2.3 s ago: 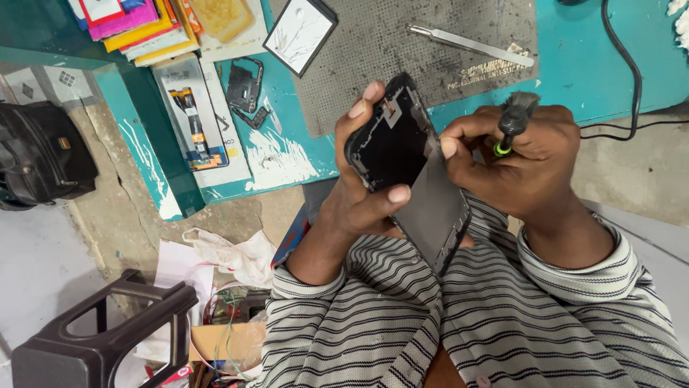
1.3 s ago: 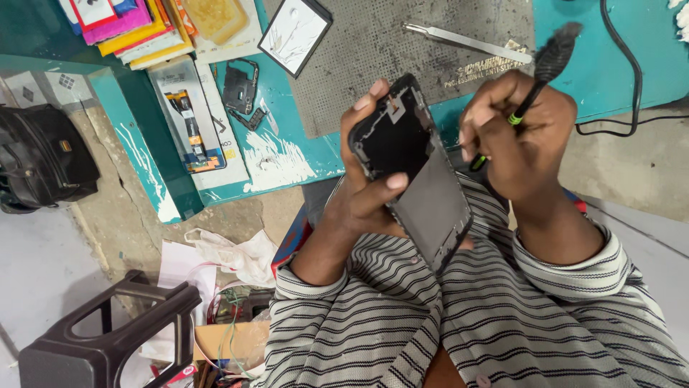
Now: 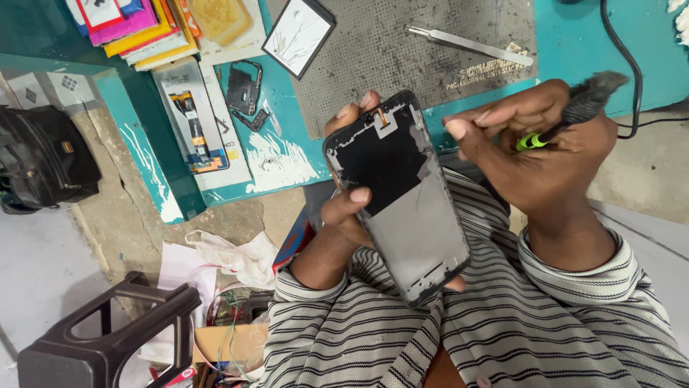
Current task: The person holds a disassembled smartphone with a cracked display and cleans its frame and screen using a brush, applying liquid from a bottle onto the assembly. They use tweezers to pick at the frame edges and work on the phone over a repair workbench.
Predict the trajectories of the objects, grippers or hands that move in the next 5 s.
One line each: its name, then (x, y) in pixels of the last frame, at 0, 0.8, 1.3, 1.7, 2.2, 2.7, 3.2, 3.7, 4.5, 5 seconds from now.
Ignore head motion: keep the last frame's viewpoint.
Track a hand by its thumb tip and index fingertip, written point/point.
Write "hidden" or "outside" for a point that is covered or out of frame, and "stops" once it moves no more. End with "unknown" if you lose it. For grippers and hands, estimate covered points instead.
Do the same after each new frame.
disassembled smartphone: (398, 194) (377, 189) (376, 110) (376, 89) (359, 73) (357, 75) (346, 72) (380, 74) (387, 86) (395, 88)
green and black toothbrush: (540, 138) (522, 56) (516, 24) stops
left hand: (366, 193)/(355, 115) (329, 131)/(359, 76) (439, 137)/(336, 87) (359, 90)/(372, 34) (397, 63)/(360, 30) (408, 60)/(361, 29) (413, 68)/(366, 26) (374, 91)/(366, 21) (405, 128)/(369, 53) (414, 129)/(385, 52)
right hand: (464, 122)/(489, 113) (504, 35)/(500, 3) (447, 105)/(428, 77) (423, 98)/(421, 66) (376, 143)/(381, 109) (389, 156)/(380, 134) (402, 163)/(425, 117) (428, 83)/(438, 43) (437, 77)/(451, 65) (447, 69)/(468, 44)

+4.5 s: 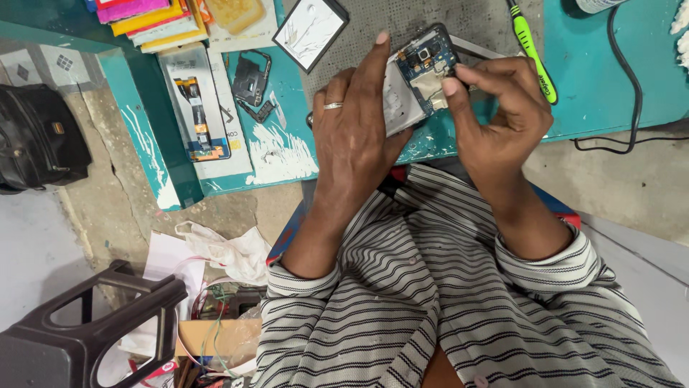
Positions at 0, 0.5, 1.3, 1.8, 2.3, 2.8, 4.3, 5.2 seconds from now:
disassembled smartphone: (396, 86) (404, 89) (404, 96) (404, 93) (410, 94) (407, 95) (298, 155) (305, 148)
dark brown bottle: (595, 5) (595, 5) (595, 5) (595, 5) (595, 5) (595, 5) (622, 11) (533, 126)
left hand: (409, 130)/(381, 52) (418, 132)/(399, 52) (428, 114)/(449, 80) (435, 126)/(449, 82) (443, 136)/(439, 99) (435, 131)/(418, 95) (276, 221)/(208, 106) (321, 206)/(222, 154)
right hand: (446, 81)/(460, 70) (457, 73)/(479, 51) (465, 78)/(459, 73) (465, 103)/(462, 78) (438, 124)/(442, 83) (423, 133)/(424, 78) (558, 45)/outside (502, 150)/(495, 153)

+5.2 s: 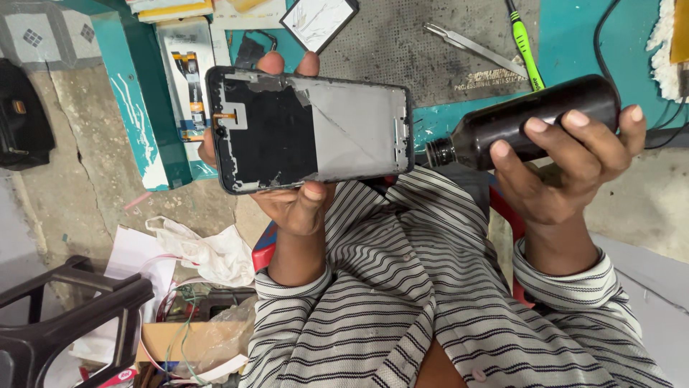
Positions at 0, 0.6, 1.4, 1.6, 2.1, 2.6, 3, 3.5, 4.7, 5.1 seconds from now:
disassembled smartphone: (310, 129) (313, 131) (315, 134) (315, 136) (315, 138) (315, 141) (316, 145) (319, 149) stops
dark brown bottle: (530, 123) (529, 119) (534, 115) (530, 115) (540, 98) (536, 103) (535, 97) (543, 81) (541, 80) (548, 73)
left hand: (323, 190)/(222, 130) (328, 190)/(222, 133) (329, 192)/(229, 130) (328, 192)/(226, 130) (328, 200)/(231, 133) (310, 204)/(235, 118) (253, 209)/(253, 109) (325, 218)/(235, 146) (322, 220)/(229, 138) (317, 222)/(234, 135)
right hand: (493, 151)/(489, 152) (486, 147)/(487, 148) (488, 143)/(488, 152) (489, 144)/(485, 152) (491, 123)/(493, 135) (490, 128)/(490, 138) (494, 125)/(492, 131) (492, 112)/(496, 119) (494, 114)/(492, 123) (494, 107)/(495, 114)

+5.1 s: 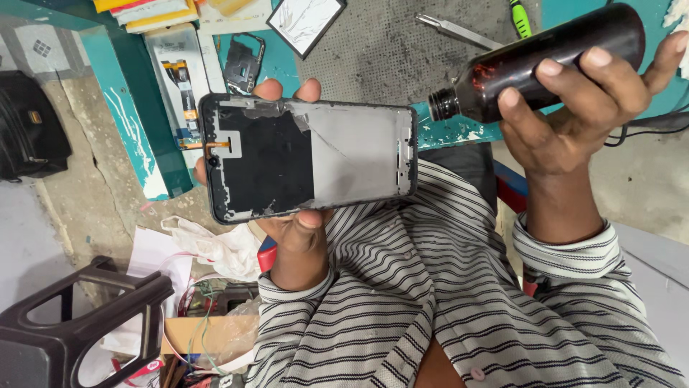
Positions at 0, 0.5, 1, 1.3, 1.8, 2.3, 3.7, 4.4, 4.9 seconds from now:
disassembled smartphone: (309, 155) (311, 120) (349, 94) (343, 100) (336, 105) stops
metal tweezers: (467, 36) (467, 36) (467, 36) (467, 36) (432, 52) (434, 109) (421, 89) (427, 94) (417, 78)
left hand: (307, 228)/(223, 143) (348, 165)/(256, 137) (390, 123)/(340, 106) (383, 127)/(327, 110) (377, 136)/(311, 122) stops

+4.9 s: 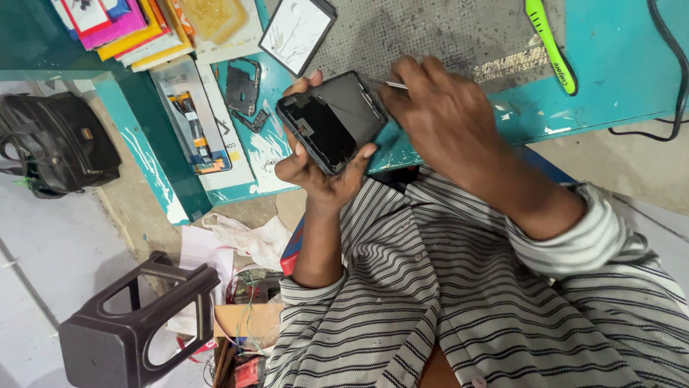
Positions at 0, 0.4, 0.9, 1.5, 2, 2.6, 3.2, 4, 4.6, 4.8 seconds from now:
metal tweezers: (407, 87) (439, 110) (442, 110) (422, 70) (421, 68) (421, 63) (436, 74) (429, 66) (420, 63) (424, 69)
right hand: (403, 110)/(390, 89) (411, 132)/(403, 111) (425, 123)/(406, 106) (382, 85)/(377, 70) (389, 86)/(380, 75) (383, 82)/(374, 74) (396, 96)/(385, 88) (386, 84)/(378, 76) (379, 82)/(372, 70) (383, 84)/(374, 72)

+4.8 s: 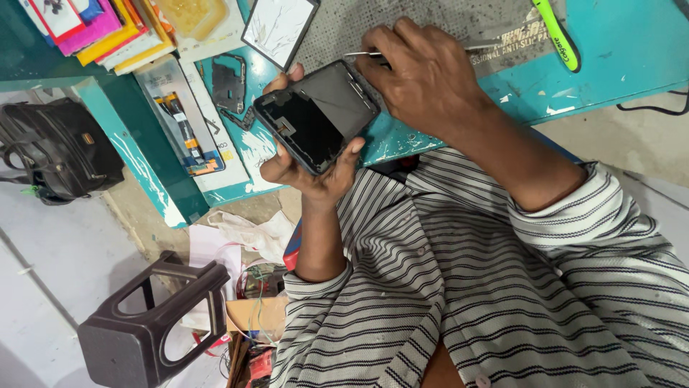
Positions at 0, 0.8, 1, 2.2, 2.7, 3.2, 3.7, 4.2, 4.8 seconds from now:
disassembled smartphone: (318, 115) (319, 114) (319, 114) (319, 111) (284, 144) (262, 160) (263, 143) (252, 138) (292, 183)
green and black toothbrush: (554, 28) (554, 28) (554, 28) (554, 28) outside (467, 141) (423, 196) (440, 189) (433, 108)
metal tweezers: (418, 51) (414, 48) (414, 48) (451, 94) (456, 53) stops
left hand: (368, 139)/(291, 141) (371, 138)/(292, 141) (371, 137)/(294, 140) (374, 132)/(295, 136) (269, 201)/(211, 122) (234, 226)/(199, 119) (233, 197)/(197, 103) (254, 196)/(161, 137) (350, 237)/(256, 156)
right hand: (376, 70)/(366, 57) (373, 68)/(364, 57) (374, 67)/(363, 56) (417, 103)/(403, 93) (530, 1)/outside (490, 125)/(473, 111) (438, 191)/(424, 179) (449, 167)/(424, 164) (447, 102)/(427, 63)

